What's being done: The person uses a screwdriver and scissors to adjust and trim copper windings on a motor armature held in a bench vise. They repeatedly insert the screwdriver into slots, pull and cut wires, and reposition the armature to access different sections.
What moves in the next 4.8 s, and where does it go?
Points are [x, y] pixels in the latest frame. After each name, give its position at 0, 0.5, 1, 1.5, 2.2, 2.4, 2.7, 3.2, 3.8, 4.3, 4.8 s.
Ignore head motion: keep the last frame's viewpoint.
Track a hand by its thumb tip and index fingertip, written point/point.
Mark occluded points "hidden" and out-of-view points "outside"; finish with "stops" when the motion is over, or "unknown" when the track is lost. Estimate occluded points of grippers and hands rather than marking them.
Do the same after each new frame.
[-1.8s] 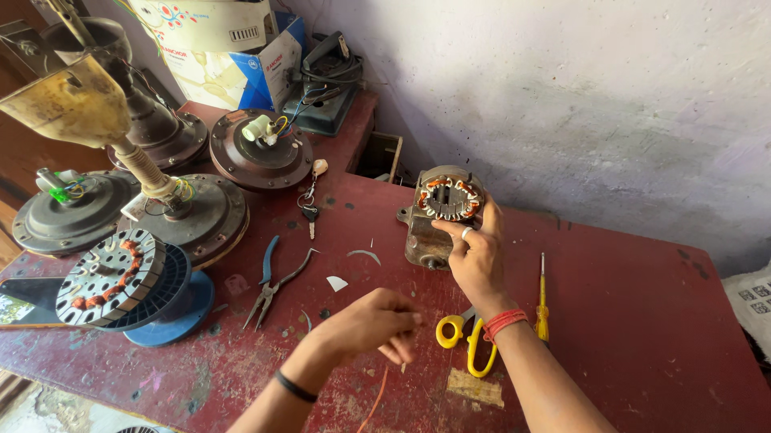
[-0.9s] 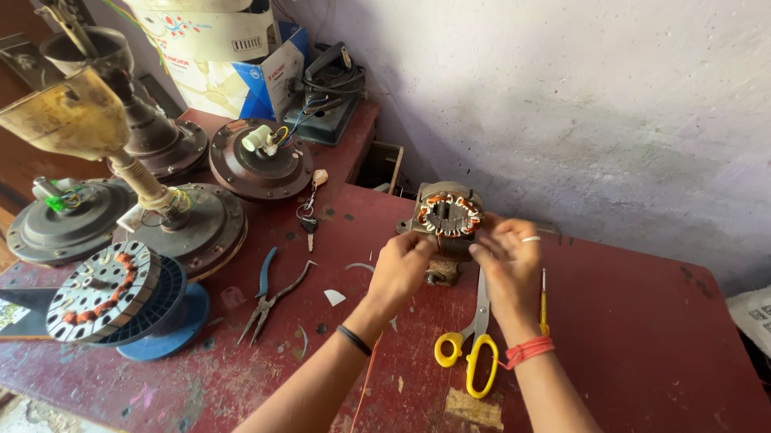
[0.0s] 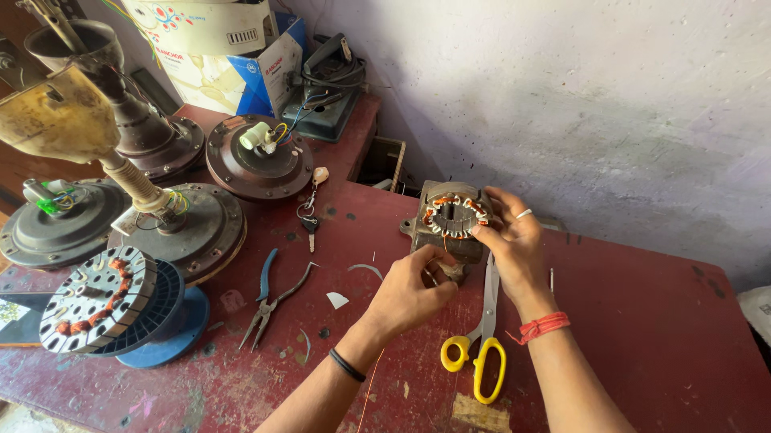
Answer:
thin copper winding wire: [377, 363] [386, 380] [393, 388] [404, 385] [388, 379] [384, 377] [377, 374] [419, 309] [422, 306] [428, 301] [421, 301]
left hand: [450, 286]/[449, 261] [476, 271]/[470, 221] [469, 264]/[475, 219] [476, 270]/[478, 222] [482, 271]/[482, 226] [463, 270]/[462, 224] [418, 225]/[414, 196] [440, 173]/[477, 179] [464, 174]/[487, 177] [461, 186]/[488, 172] [465, 189]/[490, 181]

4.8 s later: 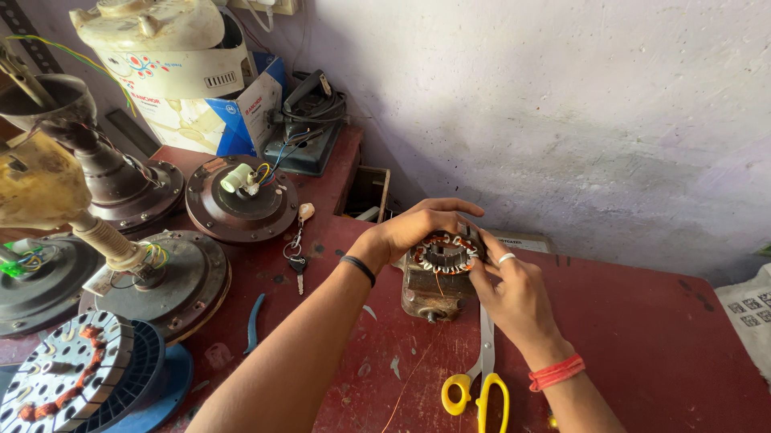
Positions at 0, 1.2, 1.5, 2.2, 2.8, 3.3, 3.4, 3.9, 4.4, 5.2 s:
thin copper winding wire: [420, 354] [416, 351] [428, 344] [404, 406] [397, 417] [399, 421] [400, 416] [403, 412] [398, 416] [401, 404]
left hand: [457, 229]/[481, 217] [450, 287]/[440, 232] [448, 282]/[443, 244] [432, 302]/[439, 312] [431, 270]/[442, 285] [434, 273]/[443, 293] [434, 273]/[443, 293] [438, 276]/[443, 296] [441, 270]/[444, 298] [439, 273]/[443, 303]
right hand: [473, 262]/[478, 227] [459, 333]/[458, 320] [483, 333]/[474, 319] [447, 284]/[444, 263] [472, 297]/[477, 281] [461, 289]/[467, 273] [458, 287]/[463, 272] [457, 285]/[460, 269] [456, 278]/[484, 240] [461, 282]/[453, 256]

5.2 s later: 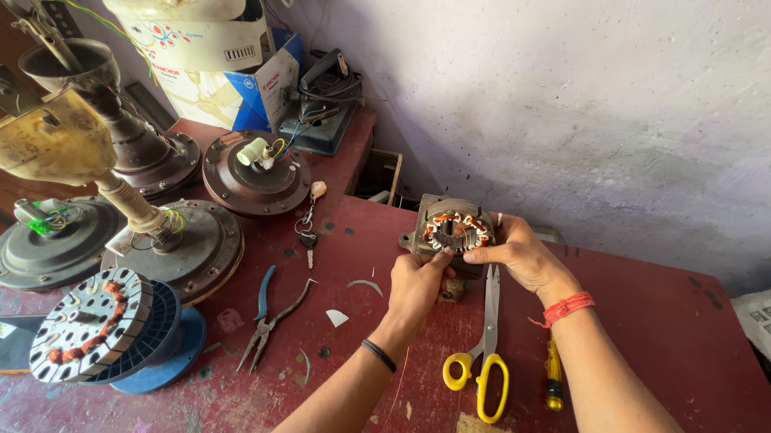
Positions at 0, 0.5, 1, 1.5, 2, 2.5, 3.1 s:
thin copper winding wire: [404, 367] [405, 370] [404, 375] [395, 384] [386, 347] [389, 352] [392, 383]
left hand: [448, 248]/[450, 276] [450, 250]/[452, 279] [447, 264]/[448, 291] [441, 273]/[438, 293] [456, 256]/[443, 208] [452, 253]/[451, 219] [451, 258]/[453, 231]
right hand: [468, 258]/[462, 234] [462, 256]/[455, 234] [459, 263]/[455, 235] [460, 257]/[452, 235] [464, 258]/[461, 235] [464, 256]/[464, 247] [402, 332]/[390, 340]

